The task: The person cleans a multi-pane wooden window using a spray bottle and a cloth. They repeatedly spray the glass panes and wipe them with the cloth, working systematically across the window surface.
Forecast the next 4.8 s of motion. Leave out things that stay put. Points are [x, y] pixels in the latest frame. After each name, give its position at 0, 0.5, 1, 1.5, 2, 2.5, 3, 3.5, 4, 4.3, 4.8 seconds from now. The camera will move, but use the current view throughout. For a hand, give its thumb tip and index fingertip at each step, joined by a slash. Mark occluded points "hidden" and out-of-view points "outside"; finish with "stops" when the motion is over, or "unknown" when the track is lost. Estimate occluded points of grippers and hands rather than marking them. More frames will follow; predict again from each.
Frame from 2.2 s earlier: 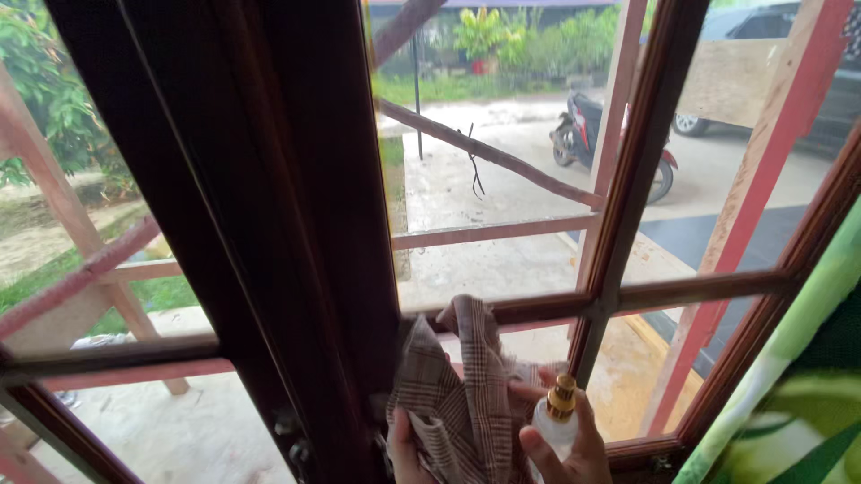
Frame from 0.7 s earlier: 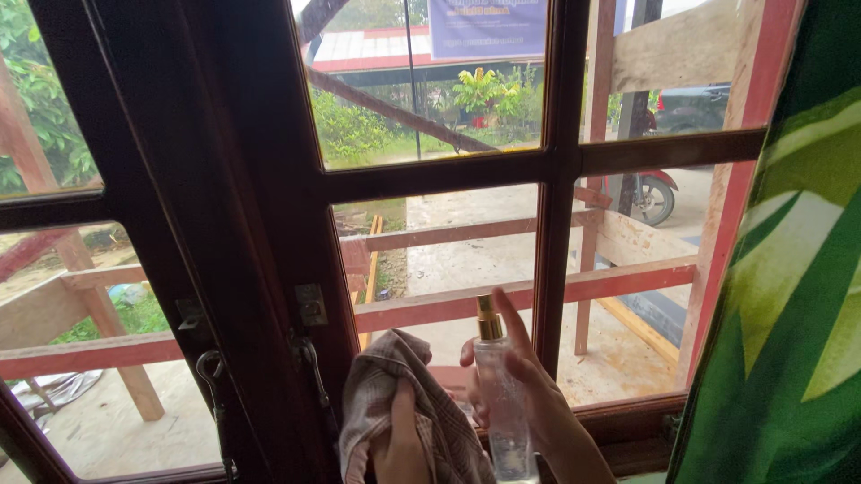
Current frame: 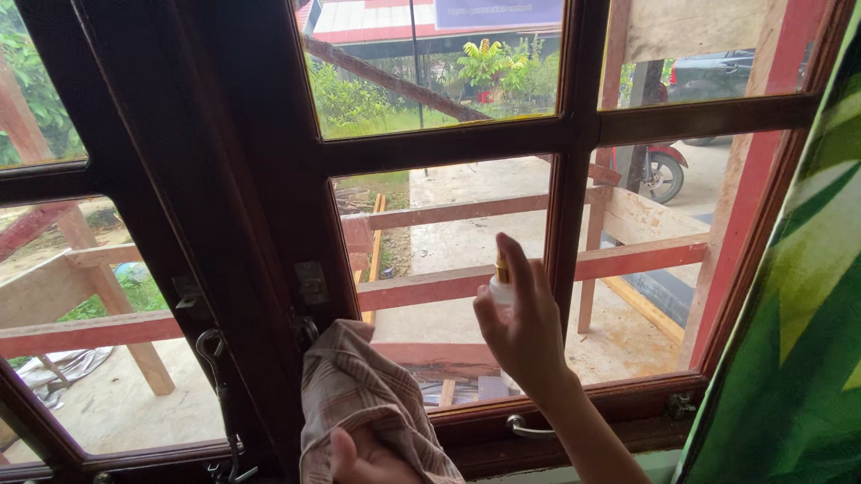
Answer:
clear spray bottle with gold nozzle: [506, 307] [495, 304] [482, 289] [503, 328] [490, 311] [502, 295] [514, 302] [518, 314] [534, 305] [500, 315] [505, 404]
brown plaid cloth: [366, 406] [331, 422] [344, 408] [350, 411] [353, 407] [350, 406] [359, 405] [360, 405] [359, 406] [353, 408] [351, 424]
left hand: [348, 418]/[351, 396] [359, 416]/[354, 399] [368, 403]/[362, 388] [373, 404]/[362, 387] [382, 401]/[374, 383] [382, 401]/[374, 381] [390, 396]/[383, 376] [395, 395]/[394, 372] [391, 394]/[390, 371] [376, 401]/[376, 381] [363, 439]/[349, 412]
right hand: [485, 292]/[505, 237] [477, 290]/[488, 241] [466, 275]/[473, 232] [474, 304]/[496, 239] [476, 303]/[486, 248] [483, 272]/[489, 234] [492, 282]/[500, 244] [495, 289]/[509, 241] [513, 279]/[536, 234] [479, 292]/[483, 257] [491, 393]/[494, 350]

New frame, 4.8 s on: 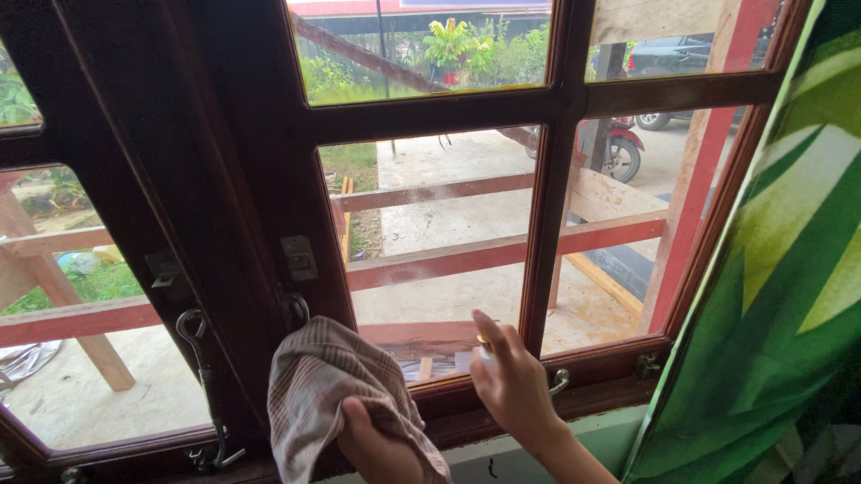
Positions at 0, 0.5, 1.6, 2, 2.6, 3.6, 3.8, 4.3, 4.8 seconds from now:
clear spray bottle with gold nozzle: [490, 366] [549, 384] [498, 338] [503, 334] [517, 335] [552, 331] [560, 336] [553, 351] [557, 349]
brown plaid cloth: [336, 393] [376, 425] [377, 288] [410, 235] [420, 223] [465, 280] [456, 280] [447, 274] [489, 278]
left hand: [349, 407]/[333, 382] [373, 376]/[374, 360] [420, 258]/[415, 250] [440, 201]/[434, 194] [457, 189]/[445, 178] [489, 254]/[496, 248] [492, 253]/[493, 231] [455, 263]/[454, 228] [493, 258]/[505, 245]
right hand: [475, 357]/[479, 314] [525, 356]/[549, 316] [477, 317]/[512, 272] [484, 311]/[529, 265] [499, 311]/[550, 265] [532, 306]/[590, 261] [537, 313]/[588, 269] [533, 325]/[579, 280] [535, 325]/[583, 285]

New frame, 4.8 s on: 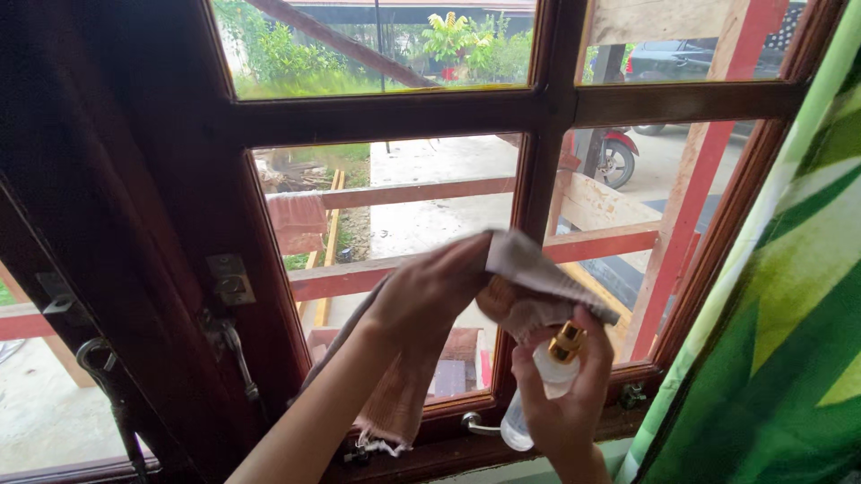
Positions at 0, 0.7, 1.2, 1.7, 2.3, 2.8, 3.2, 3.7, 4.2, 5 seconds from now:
clear spray bottle with gold nozzle: [543, 383] [548, 394] [525, 402] [500, 407] [473, 410] [483, 414] [483, 415] [470, 399] [467, 389] [536, 404]
brown plaid cloth: [471, 296] [442, 364] [431, 447] [401, 439] [393, 431] [412, 411] [385, 346] [357, 220] [311, 212] [490, 329]
left hand: [476, 272]/[491, 259] [413, 351]/[439, 330] [445, 417]/[443, 413] [368, 429]/[370, 417] [364, 412]/[365, 409] [404, 392]/[400, 386] [360, 341]/[361, 320] [330, 212]/[325, 194] [287, 179]/[275, 174] [487, 320]/[487, 304]
right hand: [520, 353]/[578, 311] [530, 365]/[591, 321] [505, 376]/[561, 331] [482, 382]/[526, 334] [455, 385]/[497, 335] [462, 385]/[512, 335] [462, 388]/[514, 339] [449, 372]/[494, 324] [442, 363]/[484, 313] [515, 376]/[588, 332]

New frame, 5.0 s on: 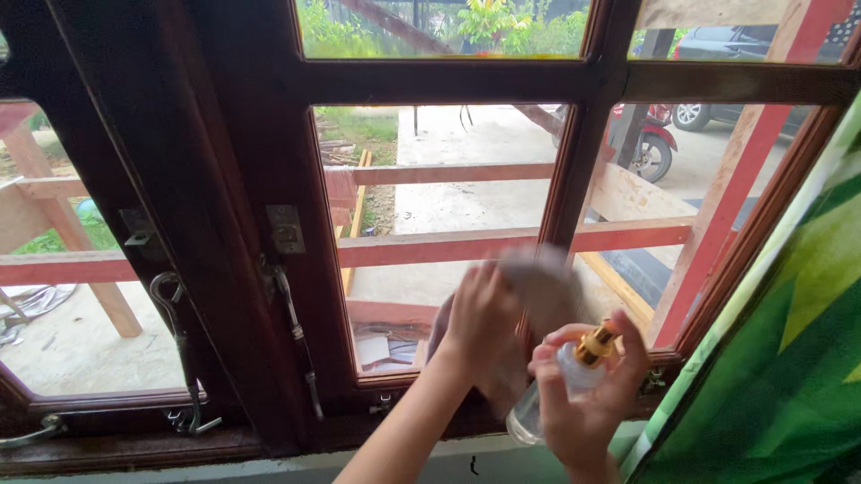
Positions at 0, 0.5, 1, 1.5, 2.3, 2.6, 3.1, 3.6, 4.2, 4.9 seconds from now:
clear spray bottle with gold nozzle: [562, 379] [564, 383] [515, 407] [489, 416] [548, 432] [590, 394] [587, 347] [618, 290] [730, 259] [712, 346]
brown plaid cloth: [518, 312] [513, 310] [438, 415] [398, 436] [457, 409] [502, 384] [509, 349] [577, 347] [728, 373] hidden
green floral curtain: [780, 316] [780, 316] [780, 316] [780, 316] [780, 316] [780, 316] [780, 316] [780, 316] outside outside
left hand: [515, 304]/[516, 288] [515, 280]/[518, 269] [419, 390]/[419, 386] [372, 401]/[371, 400] [438, 388]/[441, 377] [510, 336]/[516, 322] [486, 321]/[484, 303] [594, 364]/[571, 244] [776, 289]/[719, 189] [751, 315]/[705, 285]
right hand: [543, 354]/[617, 315] [542, 353]/[610, 311] [495, 377]/[548, 336] [467, 387]/[508, 340] [526, 397]/[580, 355] [562, 360]/[623, 315] [559, 314]/[599, 249] [595, 270]/[646, 207] [854, 179]/outside [795, 316]/[818, 269]

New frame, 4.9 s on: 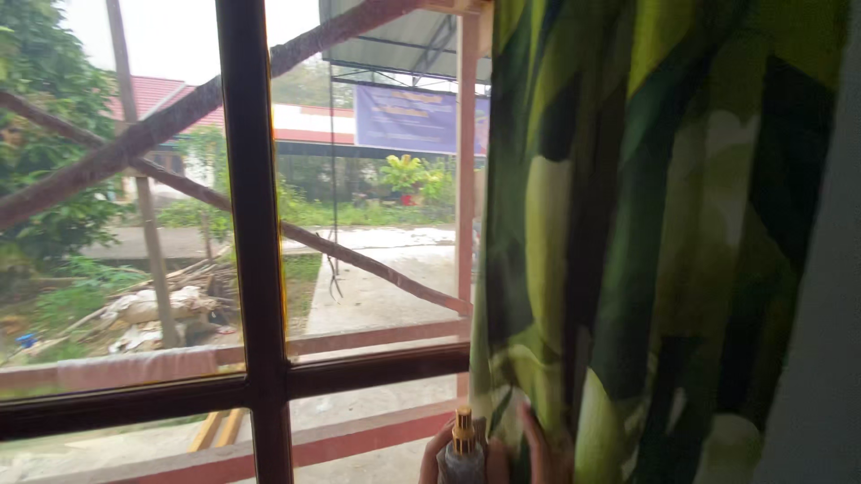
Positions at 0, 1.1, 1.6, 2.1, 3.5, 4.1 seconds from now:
clear spray bottle with gold nozzle: [463, 465] [358, 445] [434, 397] [447, 410] [403, 387] [397, 379]
brown plaid cloth: hidden outside [417, 450] outside [340, 438] [309, 452]
green floral curtain: [632, 255] [573, 353] [558, 352] [551, 374] [504, 417] [488, 439]
left hand: [489, 432]/[459, 408] [380, 459]/[340, 399] [440, 429]/[403, 364] [413, 475]/[422, 451] [327, 425]/[315, 428] [293, 448]/[286, 433]
right hand: [489, 434]/[509, 390] [413, 340]/[433, 290] [428, 377]/[418, 357] [438, 375]/[463, 320] [393, 379]/[393, 336] [389, 370]/[389, 334]

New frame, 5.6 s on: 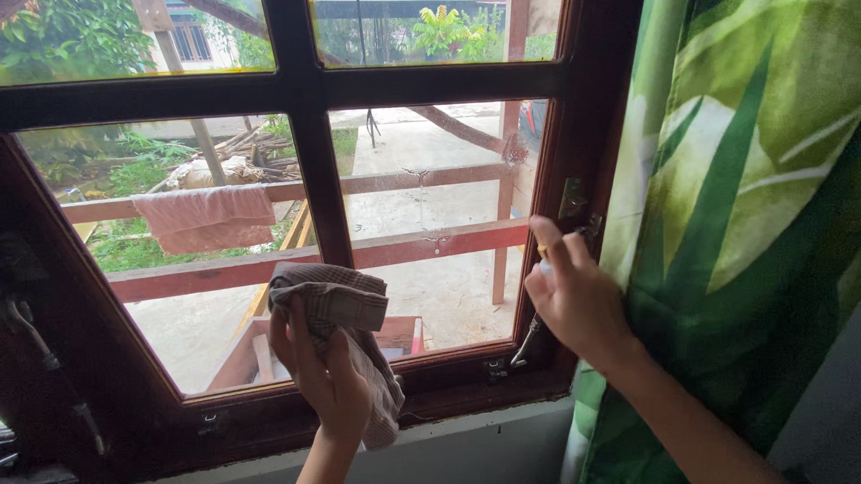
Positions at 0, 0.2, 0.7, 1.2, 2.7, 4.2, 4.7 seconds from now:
clear spray bottle with gold nozzle: [548, 273] [530, 305] [548, 293] [547, 299] [586, 282] [551, 310] [548, 312]
brown plaid cloth: [346, 327] [343, 328] [407, 269] [427, 251] [420, 337] [430, 360] [441, 434]
left hand: [333, 333]/[296, 298] [333, 336]/[290, 303] [422, 275]/[405, 242] [437, 255]/[424, 224] [521, 296]/[536, 274] [506, 316]/[512, 303] [496, 354]/[502, 349]
right hand: [536, 271]/[539, 219] [516, 301]/[516, 254] [528, 283]/[540, 231] [525, 280]/[546, 230] [565, 262]/[613, 207] [531, 287]/[566, 234] [530, 288]/[563, 237]

